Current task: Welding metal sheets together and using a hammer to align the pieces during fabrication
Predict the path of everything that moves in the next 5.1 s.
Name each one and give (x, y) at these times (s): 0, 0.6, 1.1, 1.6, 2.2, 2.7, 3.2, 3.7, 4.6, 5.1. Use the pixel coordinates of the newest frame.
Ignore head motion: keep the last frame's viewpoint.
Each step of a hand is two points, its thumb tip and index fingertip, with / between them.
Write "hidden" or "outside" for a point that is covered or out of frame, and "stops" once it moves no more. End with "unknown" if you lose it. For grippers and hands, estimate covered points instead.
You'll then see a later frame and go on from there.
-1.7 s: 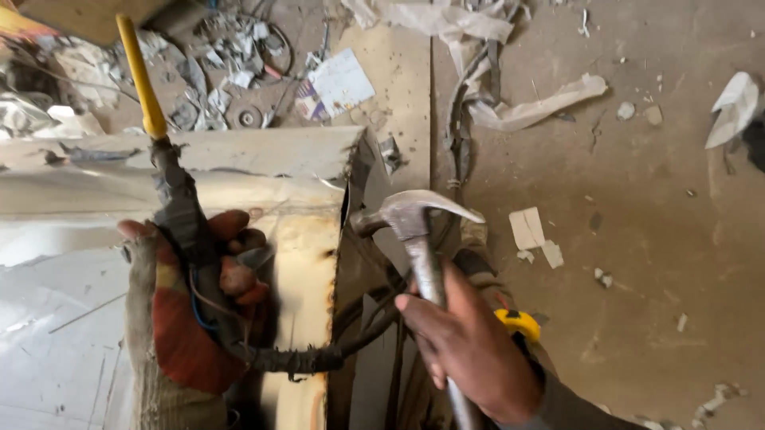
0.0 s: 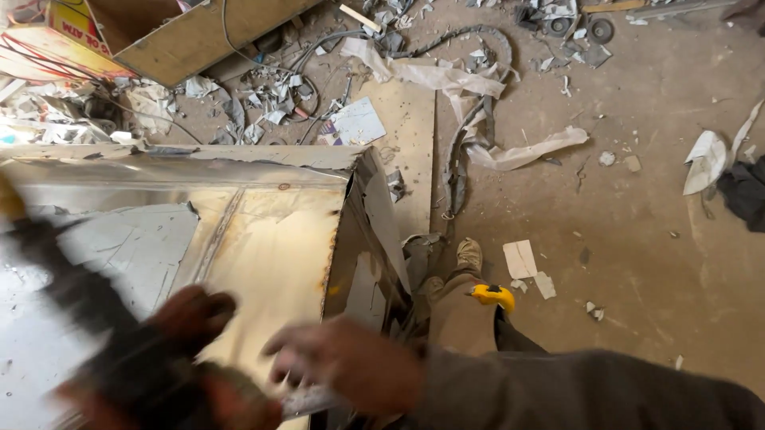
metal claw hammer: (305, 403) (243, 381) (243, 381) (243, 381) (243, 381) (243, 381) (236, 394) (325, 344) (411, 226) (422, 199)
TIG welding torch with yellow cap and pink nozzle: (90, 305) (439, 177) (412, 198) (407, 201) (409, 198) (355, 201) (260, 227) (235, 178) (237, 199) (245, 205)
thin metal filler rod: hidden hidden (310, 257) (314, 256) (309, 263) (293, 275) (244, 266) (230, 196) (225, 222) (239, 221)
left hand: (142, 414)/(211, 353) (311, 221)/(330, 209) (324, 222)/(340, 218) (325, 227)/(341, 219) (320, 225)/(340, 223) (309, 240)/(333, 218) (259, 227)/(291, 216) (220, 174)/(253, 178) (221, 208)/(259, 199) (225, 207)/(261, 200)
right hand: (284, 380)/(261, 379) (437, 226)/(432, 201) (412, 218)/(420, 174) (408, 224)/(415, 178) (409, 223)/(417, 178) (361, 245)/(369, 175) (297, 402)/(304, 381) (420, 329)/(401, 340) (416, 216)/(396, 220) (416, 196)/(397, 199)

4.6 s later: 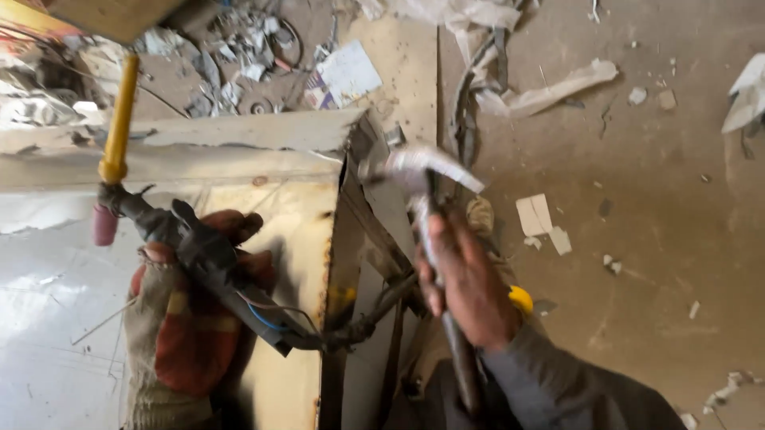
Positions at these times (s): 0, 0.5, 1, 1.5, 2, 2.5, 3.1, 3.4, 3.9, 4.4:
metal claw hammer: (433, 245) (449, 215) (385, 201) (389, 206) (397, 197) (452, 181) (389, 144) (369, 154) (367, 116) (478, 170)
TIG welding torch with yellow cap and pink nozzle: (182, 239) (197, 244) (188, 244) (188, 241) (184, 238) (188, 249) (184, 248) (183, 247) (187, 246) (213, 183)
thin metal filler rod: (167, 277) (191, 269) (183, 266) (184, 263) (175, 263) (183, 266) (179, 267) (179, 268) (184, 267) (194, 202)
left hand: (157, 261)/(218, 230) (163, 257)/(223, 229) (163, 258)/(206, 234) (167, 263)/(207, 233) (164, 278)/(196, 242) (160, 320)/(171, 249) (160, 304)/(171, 255) (162, 311)/(169, 255) (156, 268)/(197, 236) (179, 173)/(240, 172)
right hand: (441, 236)/(410, 230) (442, 215)/(412, 210) (392, 209)/(372, 198) (395, 223)/(387, 223) (403, 213)/(392, 217) (438, 182)/(406, 193) (383, 182)/(378, 185) (369, 178)/(397, 196) (369, 144)/(389, 183) (475, 152)/(453, 163)

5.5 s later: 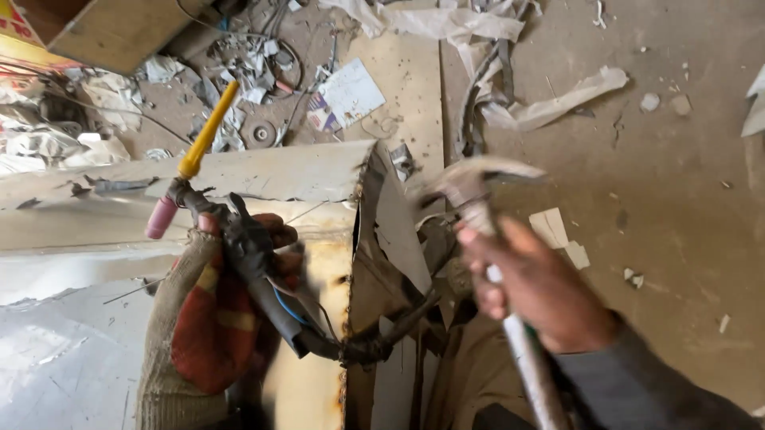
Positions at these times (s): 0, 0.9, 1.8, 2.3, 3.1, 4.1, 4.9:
metal claw hammer: (493, 263) (448, 278) (539, 207) (471, 121) (482, 93) (536, 116) (444, 256)
TIG welding torch with yellow cap and pink nozzle: (237, 233) (241, 228) (242, 218) (224, 220) (227, 219) (224, 216) (233, 217)
thin metal filler rod: (215, 253) (217, 249) (225, 242) (203, 244) (207, 240) (205, 238) (210, 241)
left hand: (200, 226)/(244, 220) (203, 213)/(275, 216) (215, 233)/(240, 215) (192, 211)/(265, 213) (191, 220)/(244, 210) (193, 218)/(259, 210) (208, 216)/(266, 209)
right hand: (470, 228)/(452, 221) (455, 234)/(453, 239) (508, 180)/(509, 189) (433, 138)/(422, 111) (424, 113)/(418, 71) (481, 128)/(485, 116) (430, 252)/(428, 245)

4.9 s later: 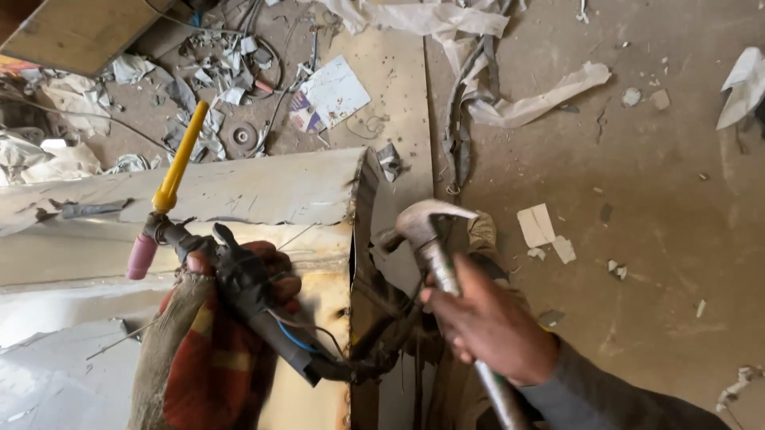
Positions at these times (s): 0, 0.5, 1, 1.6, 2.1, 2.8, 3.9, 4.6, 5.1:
metal claw hammer: (448, 287) (434, 268) (448, 203) (448, 141) (422, 145) (413, 218) (419, 286) outside outside
TIG welding torch with yellow cap and pink nozzle: (225, 263) (235, 263) (227, 258) (220, 256) (208, 258) (203, 258) (223, 254) hidden hidden
thin metal filler rod: (201, 291) (209, 291) (199, 288) (193, 286) (180, 291) (173, 291) (194, 286) outside hidden
left hand: (197, 266)/(260, 249) (206, 270)/(231, 250) (195, 269)/(252, 251) (190, 262)/(235, 251) (184, 266)/(226, 252) (182, 267)/(225, 250) (190, 262)/(234, 248) unknown
right hand: (434, 285)/(430, 274) (415, 239)/(412, 210) (412, 215)/(399, 189) (399, 196)/(405, 181) (379, 201)/(376, 159) (405, 245)/(386, 222) (405, 274)/(416, 261) outside outside

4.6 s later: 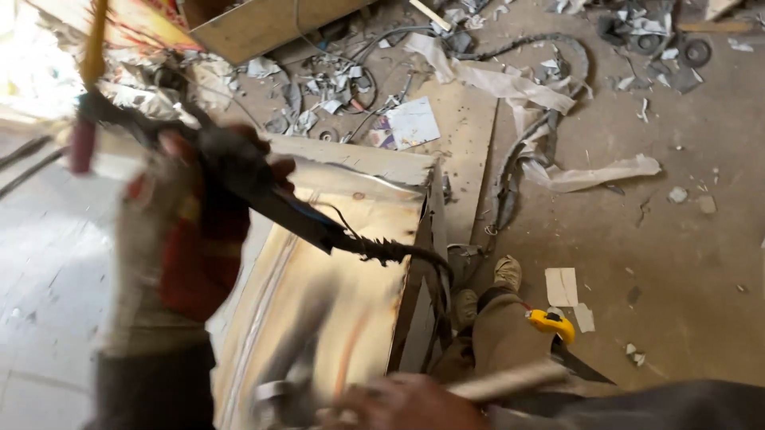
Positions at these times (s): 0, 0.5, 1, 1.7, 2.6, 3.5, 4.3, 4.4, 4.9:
metal claw hammer: (400, 404) outside (317, 421) hidden hidden hidden hidden hidden hidden
TIG welding torch with yellow cap and pink nozzle: (203, 149) (163, 275) (487, 194) (517, 158) (497, 169) stops
thin metal filler rod: (270, 238) (122, 369) (324, 285) (432, 240) (437, 221) (433, 225) stops
left hand: (178, 142)/(219, 141) (153, 287)/(204, 252) (417, 235)/(441, 226) (440, 233)/(443, 201) (439, 217)/(457, 185) (442, 226)/(448, 192) (432, 229)/(444, 195) (434, 227)/(445, 195) (432, 233)/(448, 193)
right hand: outside/(325, 420) outside (516, 243)/(509, 189) (523, 172)/(526, 132) (501, 181)/(500, 147) (497, 188)/(494, 154) (502, 180)/(503, 146) stops

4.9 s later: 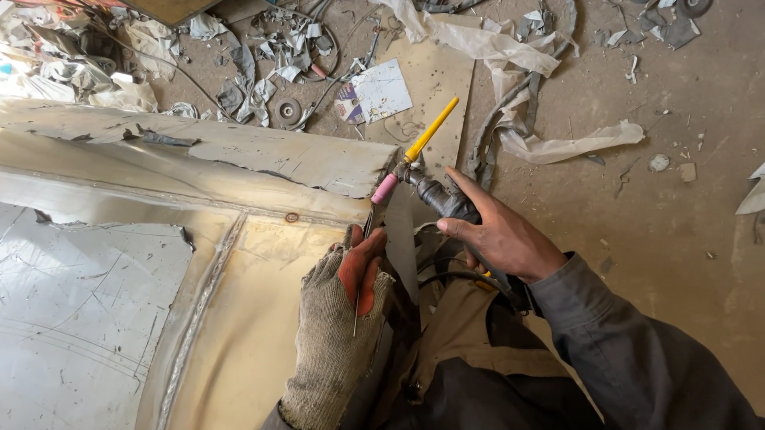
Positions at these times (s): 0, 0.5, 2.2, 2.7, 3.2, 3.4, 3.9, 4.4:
metal claw hammer: hidden hidden hidden hidden outside (496, 354) (450, 265) (445, 280)
TIG welding torch with yellow cap and pink nozzle: (440, 198) (440, 198) (288, 218) (260, 172) (268, 179) (250, 167) (271, 154) (278, 153)
thin metal filler rod: (361, 275) (361, 274) hidden hidden hidden hidden (273, 194) (280, 194)
left hand: (361, 285)/(379, 235) (361, 280)/(378, 233) (296, 242)/(324, 245) (243, 210)/(297, 183) (246, 179)/(282, 197) (239, 180)/(275, 173) (272, 163)/(278, 172) (274, 160)/(285, 171)

